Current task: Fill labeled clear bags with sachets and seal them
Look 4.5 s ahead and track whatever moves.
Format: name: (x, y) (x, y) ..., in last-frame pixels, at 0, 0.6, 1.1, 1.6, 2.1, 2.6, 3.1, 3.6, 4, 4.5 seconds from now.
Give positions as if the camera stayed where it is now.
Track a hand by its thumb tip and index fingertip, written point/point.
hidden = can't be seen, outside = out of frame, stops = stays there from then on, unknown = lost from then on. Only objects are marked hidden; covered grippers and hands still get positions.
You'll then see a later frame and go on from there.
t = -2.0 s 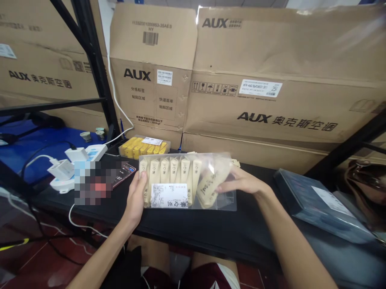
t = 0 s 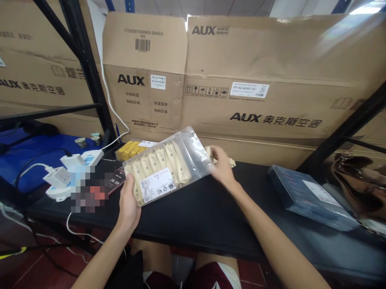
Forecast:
clear labeled package for beige sachets: (168, 166) (173, 172) (175, 176) (162, 164) (166, 165) (165, 165) (197, 178) (202, 182) stops
beige sachet: (177, 163) (183, 170) (186, 176) (171, 160) (174, 162) (176, 162) hidden hidden hidden hidden
beige sachet: (210, 154) (206, 163) (199, 172) (179, 156) (182, 157) (184, 156) hidden hidden hidden hidden
beige sachet: (231, 163) (231, 163) (231, 163) (217, 161) (227, 145) (193, 155) (190, 153) (204, 159) (211, 159) (212, 158)
bunch of beige sachets: (152, 174) (155, 178) (158, 180) (147, 171) (150, 173) (147, 173) (195, 190) (199, 195) stops
left hand: (130, 174)/(139, 168) (133, 172)/(141, 168) (138, 172)/(143, 168) (126, 173)/(137, 167) (128, 174)/(137, 168) (124, 174)/(121, 165) (170, 193)/(168, 183) (184, 171)/(183, 145) (183, 156)/(188, 143) (183, 155)/(191, 156)
right hand: (207, 161)/(207, 148) (206, 169)/(204, 155) (194, 168)/(200, 173) (223, 165)/(220, 160) (219, 150)/(224, 136) (191, 156)/(180, 143) (205, 163)/(186, 157) (193, 169)/(179, 147) (186, 161)/(185, 147) (198, 119)/(204, 127)

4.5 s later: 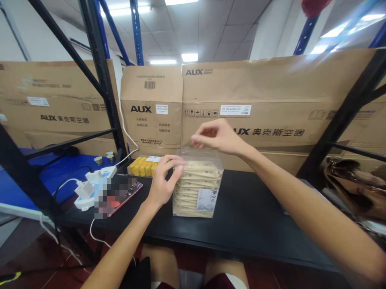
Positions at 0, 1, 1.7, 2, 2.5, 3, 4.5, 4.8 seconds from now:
clear labeled package for beige sachets: (197, 184) (200, 183) (199, 182) (199, 183) (203, 183) (204, 184) stops
beige sachet: (199, 166) (200, 165) (200, 165) (200, 166) (204, 166) (205, 165) stops
bunch of beige sachets: (196, 194) (199, 191) (198, 190) (199, 191) (203, 190) (204, 191) stops
left hand: (182, 166)/(189, 166) (189, 163)/(188, 154) (188, 162)/(189, 161) (189, 162)/(190, 160) (192, 162)/(193, 164) (193, 162)/(193, 161) (193, 163)/(192, 162) (194, 163)/(192, 159)
right hand: (190, 140)/(196, 145) (213, 160)/(214, 162) (213, 160)/(213, 161) (212, 159)/(213, 160) (216, 159)/(217, 160) (218, 162)/(217, 158) (219, 166)/(217, 159) (219, 166)/(218, 158)

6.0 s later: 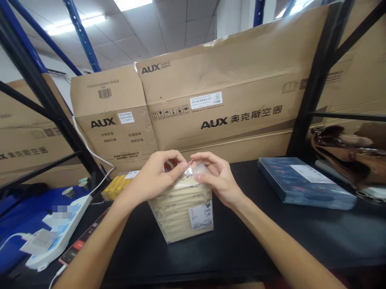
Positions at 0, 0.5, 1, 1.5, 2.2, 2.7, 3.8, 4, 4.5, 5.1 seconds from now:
clear labeled package for beige sachets: (183, 206) (179, 205) (164, 206) (144, 219) (145, 220) (145, 222) (127, 224) (129, 226) (135, 223) (113, 170)
bunch of beige sachets: (184, 215) (180, 215) (165, 217) (144, 230) (145, 232) (145, 233) (127, 236) (129, 238) (136, 236) (111, 170)
left hand: (192, 166)/(188, 172) (190, 170)/(189, 167) (156, 173)/(159, 171) (162, 171)/(163, 175) (162, 171)/(163, 179) (161, 172)/(166, 176) (161, 173)/(164, 176) (161, 173)/(163, 177) (154, 173)/(157, 174) (159, 219)/(164, 222)
right hand: (192, 177)/(193, 158) (192, 176)/(192, 158) (189, 168)/(184, 164) (168, 178)/(164, 176) (167, 172)/(172, 176) (166, 172)/(172, 177) (165, 171)/(172, 175) (166, 172)/(171, 175) (159, 200)/(152, 178) (148, 152)/(155, 157)

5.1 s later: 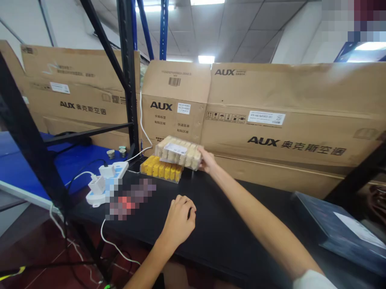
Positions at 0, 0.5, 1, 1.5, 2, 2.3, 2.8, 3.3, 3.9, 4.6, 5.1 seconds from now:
clear labeled package for beige sachets: (178, 153) (174, 162) stops
clear labeled package for dark blue sachets: (343, 233) (360, 240) (293, 223) (225, 164) (171, 150) (173, 151) (173, 151) (173, 152) (220, 156) (213, 160) (209, 160)
bunch of beige sachets: (174, 152) (167, 161) stops
bunch of dark blue sachets: (343, 236) (360, 244) (293, 226) (225, 166) (171, 152) (173, 153) (173, 153) (173, 153) (219, 157) (211, 162) (208, 162)
left hand: (191, 209)/(196, 214) (192, 210)/(195, 216) (194, 214)/(197, 216) (193, 214)/(197, 217) (193, 214)/(197, 217) (195, 217)/(201, 217) (207, 238)/(210, 228) (186, 169)/(192, 155) (217, 179)/(233, 179) (214, 175)/(207, 172) (211, 174)/(206, 172)
right hand: (194, 146)/(197, 153) (271, 191)/(276, 190) (288, 239)/(285, 223) (253, 164)/(245, 168) (182, 156)/(178, 150) (205, 198)/(201, 179) (233, 231)/(229, 217) (234, 231)/(229, 217) (237, 167)/(230, 170) (231, 176)/(227, 174) (227, 180)/(226, 177)

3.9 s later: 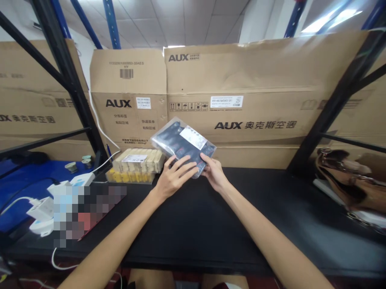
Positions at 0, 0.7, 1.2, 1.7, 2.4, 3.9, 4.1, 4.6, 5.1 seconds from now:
clear labeled package for dark blue sachets: (183, 147) (180, 153) (177, 153) (177, 154) (178, 152) (188, 146) (188, 136) (185, 112) (185, 102)
bunch of dark blue sachets: (183, 149) (179, 155) (176, 155) (177, 156) (178, 155) (194, 158) (197, 160) (199, 159) (197, 170)
left hand: (183, 171)/(197, 168) (181, 168)/(177, 165) (178, 167)/(177, 166) (179, 167)/(179, 167) (178, 167)/(177, 166) (182, 150)/(177, 144) (183, 142)/(177, 135) (180, 122)/(172, 113) (181, 116)/(170, 106)
right hand: (200, 155)/(197, 159) (198, 165)/(196, 164) (194, 170)/(195, 167) (196, 171)/(198, 167) (194, 171)/(197, 166) (197, 174)/(197, 174) (195, 179)/(196, 179) (193, 182)/(194, 182) (192, 181)/(194, 181)

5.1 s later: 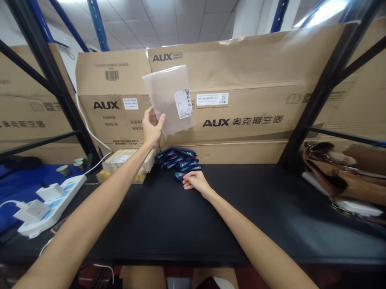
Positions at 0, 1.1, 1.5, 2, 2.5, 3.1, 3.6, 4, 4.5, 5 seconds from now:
clear labeled package for beige sachets: (127, 161) (129, 161) (149, 155) (156, 156) (163, 153) (152, 158) stops
clear labeled package for dark blue sachets: (169, 101) (250, 177) stops
bunch of beige sachets: (122, 161) (126, 163) (145, 155) (153, 155) (161, 153) (150, 158) stops
left hand: (165, 114)/(156, 106) (146, 170)/(148, 156) (155, 174)/(164, 163) (158, 178)/(171, 172) (160, 179)/(157, 175) (145, 166)/(154, 163) (144, 166)/(153, 165) (144, 166)/(153, 164) (146, 166)/(155, 165) (145, 159)/(143, 160)
right hand: (182, 179)/(183, 179) (265, 190)/(259, 204) (186, 176)/(185, 174) (173, 169)/(174, 168) (179, 162)/(182, 161) (164, 172)/(173, 166) (164, 174)/(169, 169) (165, 174)/(170, 171) (165, 174)/(173, 178) (164, 182)/(174, 176)

